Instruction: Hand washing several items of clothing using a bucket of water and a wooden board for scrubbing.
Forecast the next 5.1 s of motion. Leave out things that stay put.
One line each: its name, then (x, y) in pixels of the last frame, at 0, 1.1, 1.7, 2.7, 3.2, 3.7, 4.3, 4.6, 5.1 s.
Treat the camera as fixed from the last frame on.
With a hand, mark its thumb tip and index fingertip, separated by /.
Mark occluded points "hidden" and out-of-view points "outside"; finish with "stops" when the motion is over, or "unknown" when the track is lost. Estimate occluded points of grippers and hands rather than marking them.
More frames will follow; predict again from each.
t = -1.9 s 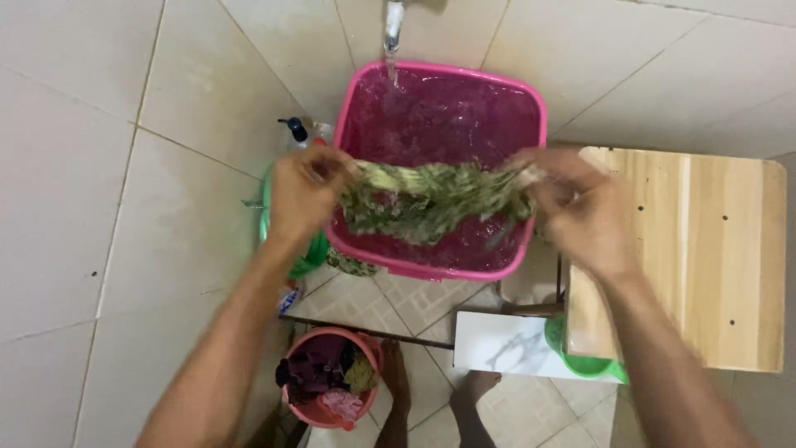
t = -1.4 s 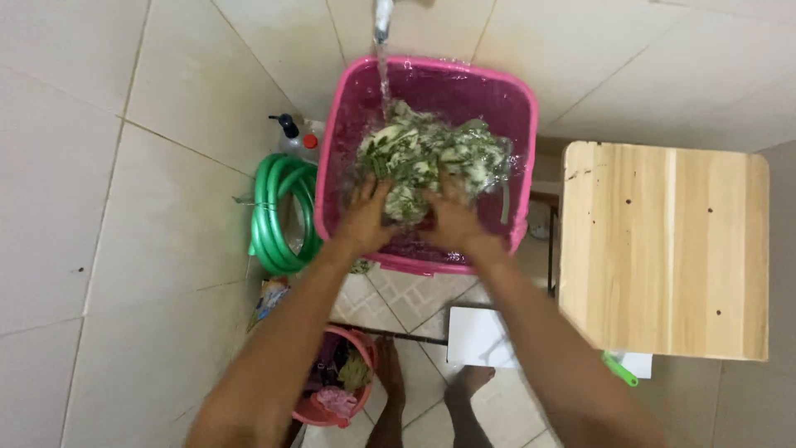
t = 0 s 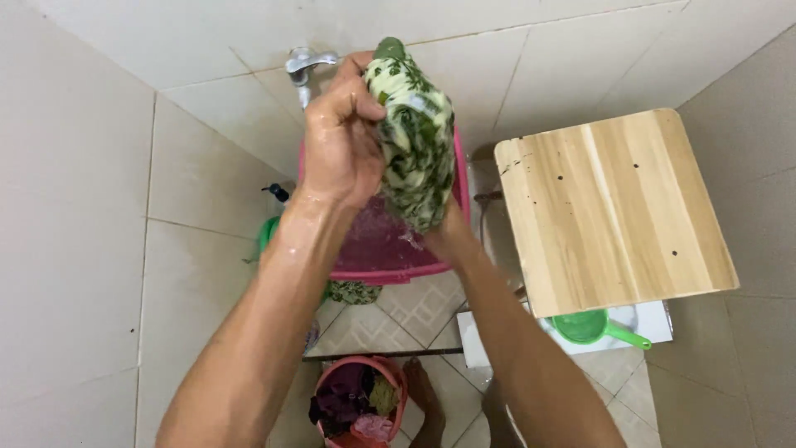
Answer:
green leaf-print cloth: (414, 137) (394, 276) (426, 262) (476, 286) (443, 241) (407, 337) (340, 379) stops
green leaf-print cloth: (353, 292) (353, 292) (353, 292) (353, 292) (353, 292) (353, 292) (353, 292) (353, 292) (318, 277)
left hand: (391, 114)/(394, 57) (403, 222)/(418, 229) (416, 222)/(410, 237) (458, 230)/(473, 272) (425, 208)/(430, 223) (339, 335)/(351, 339) (276, 416)/(243, 412) (282, 409)/(246, 400) (316, 344)/(292, 330)
right hand: (406, 224)/(416, 175) (401, 263)/(377, 280) (399, 288)/(416, 289) (487, 331)/(456, 350) (413, 282)/(425, 268) (361, 391)/(359, 337) (321, 411)/(291, 382) (319, 394)/(298, 364) (341, 290)/(332, 277)

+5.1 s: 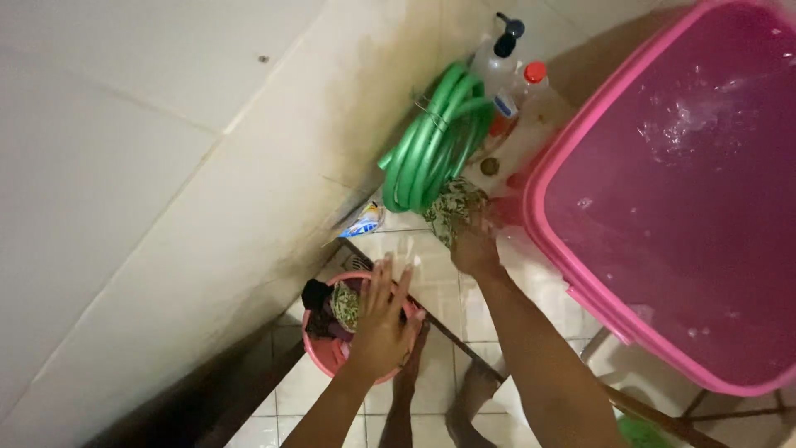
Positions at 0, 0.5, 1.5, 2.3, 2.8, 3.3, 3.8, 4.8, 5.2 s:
green leaf-print cloth: (454, 209) (476, 247) outside outside hidden hidden outside outside outside
left hand: (421, 311)/(408, 267) (436, 288)/(441, 255) outside (678, 272)/(680, 171) outside outside unknown
right hand: (455, 241)/(456, 216) (476, 279)/(472, 275) outside (737, 301)/(713, 249) unknown

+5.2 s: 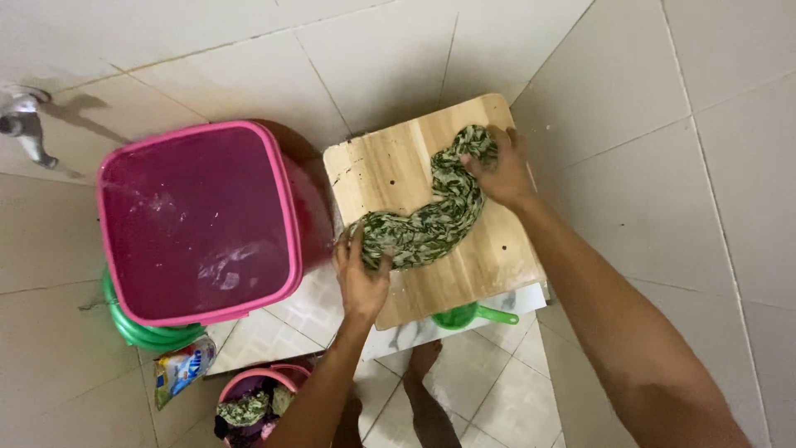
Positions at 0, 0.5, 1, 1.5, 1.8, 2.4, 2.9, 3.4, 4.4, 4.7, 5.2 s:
green leaf-print cloth: (442, 218) (440, 201) (446, 183) (422, 223) (411, 218) (436, 183) (419, 225) (416, 201) (408, 217) (418, 204) (395, 206)
left hand: (382, 252)/(358, 226) (382, 293)/(377, 280) (432, 252)/(403, 204) (416, 247)/(389, 207) (416, 254)/(375, 210) (429, 247)/(380, 209) (402, 246)/(381, 211) (428, 245)/(378, 203) (400, 249)/(378, 213) (428, 249)/(376, 206) (415, 252)/(373, 208)
right hand: (462, 157)/(492, 124) (480, 121)/(492, 96) (467, 108)/(467, 77) (399, 313)/(374, 254) (398, 283)/(388, 225) (454, 102)/(473, 62) (375, 315)/(369, 262) (419, 149)/(431, 104) (380, 301)/(368, 258) (430, 150)/(420, 102) (401, 209)/(388, 176)

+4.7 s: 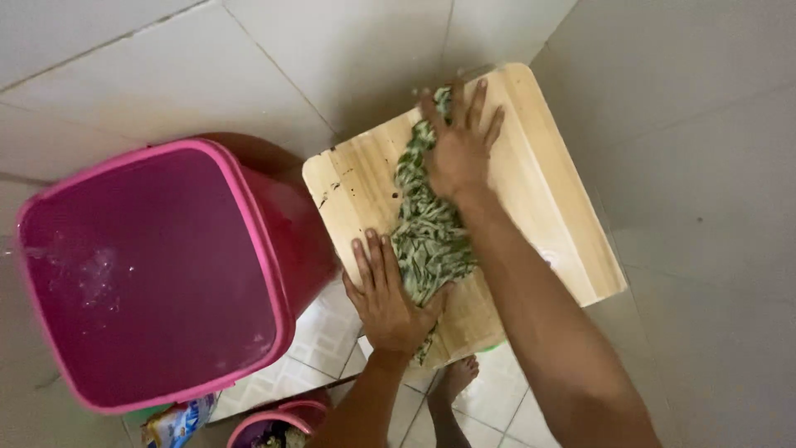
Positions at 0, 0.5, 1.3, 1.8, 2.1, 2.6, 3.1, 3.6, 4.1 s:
green leaf-print cloth: (432, 224) (403, 232) (426, 220) (393, 234) (398, 287) (413, 210) (389, 238) (403, 257) (410, 229)
left hand: (449, 283)/(379, 235) (432, 286)/(376, 239) (439, 281)/(380, 234) (424, 277)/(378, 237) (423, 280)/(385, 243) (437, 275)/(380, 232) (429, 278)/(360, 232) (422, 279)/(383, 237) (438, 282)/(367, 235)
right hand: (441, 148)/(425, 87) (411, 231)/(391, 196) (446, 138)/(449, 70) (391, 284)/(380, 241) (389, 389)/(351, 343) (419, 132)/(438, 72) (410, 253)/(383, 202) (391, 308)/(377, 253) (382, 144)/(381, 104)

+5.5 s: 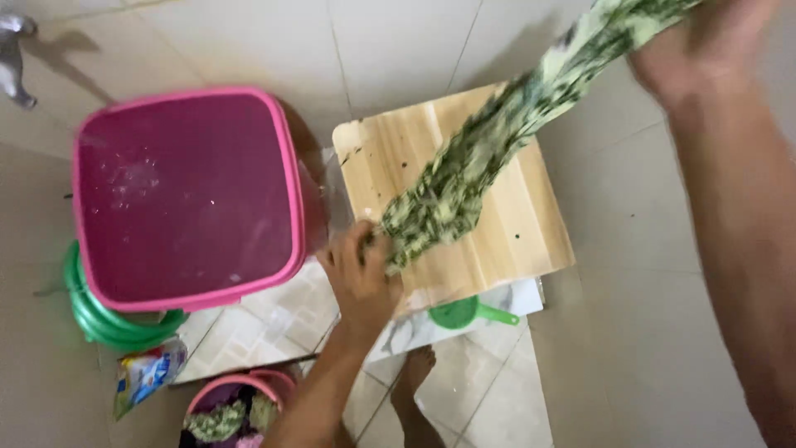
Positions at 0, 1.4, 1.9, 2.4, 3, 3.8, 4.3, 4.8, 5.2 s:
green leaf-print cloth: (504, 131) (447, 184) (458, 166) (455, 226) (452, 145) (444, 207) (478, 140) (459, 152) (446, 200)
left hand: (389, 265)/(383, 238) (446, 243)/(417, 188) (457, 230)/(416, 184) (417, 226)/(422, 184) (447, 198)/(427, 159) (447, 204)/(424, 159) (451, 202)/(440, 171) (448, 196)/(434, 160) (445, 203)/(427, 159)
right hand: outside (432, 191)/(457, 155) (473, 74)/(492, 55) (433, 295)/(416, 246) (482, 65)/(499, 51) (416, 261)/(416, 227) (486, 56)/(495, 46) (460, 115)/(473, 88) (411, 243)/(420, 220)

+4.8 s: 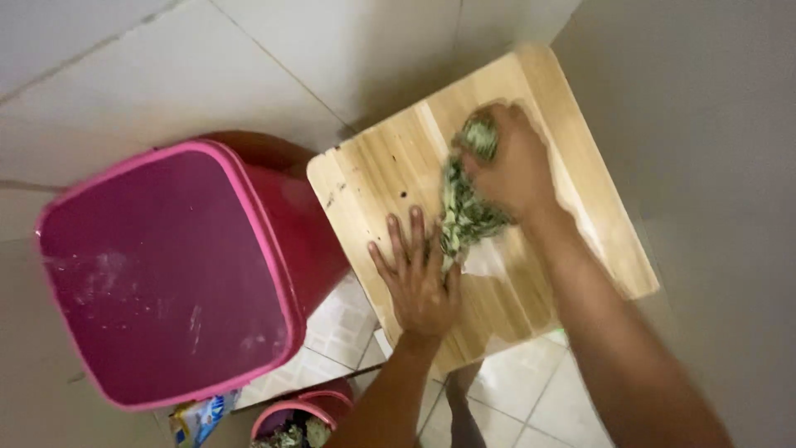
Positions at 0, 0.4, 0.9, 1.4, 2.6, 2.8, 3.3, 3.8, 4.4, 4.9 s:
green leaf-print cloth: (465, 205) (455, 269) (478, 163) (463, 220) (456, 189) (437, 218) (446, 235) (479, 162) (440, 286) (467, 178)
left hand: (458, 259)/(433, 219) (457, 257)/(426, 211) (451, 255)/(435, 210) (462, 256)/(429, 208) (455, 243)/(428, 202) (450, 252)/(424, 210) (444, 253)/(429, 215) (457, 248)/(428, 204) (441, 245)/(415, 206) (454, 253)/(429, 207)
right hand: (462, 154)/(476, 114) (412, 341)/(419, 315) (482, 35)/(504, 27) (427, 283)/(430, 252) (424, 142)/(450, 62) (446, 258)/(444, 188) (462, 245)/(452, 209) (508, 41)/(504, 12) (435, 365)/(420, 332) (497, 94)/(480, 72)

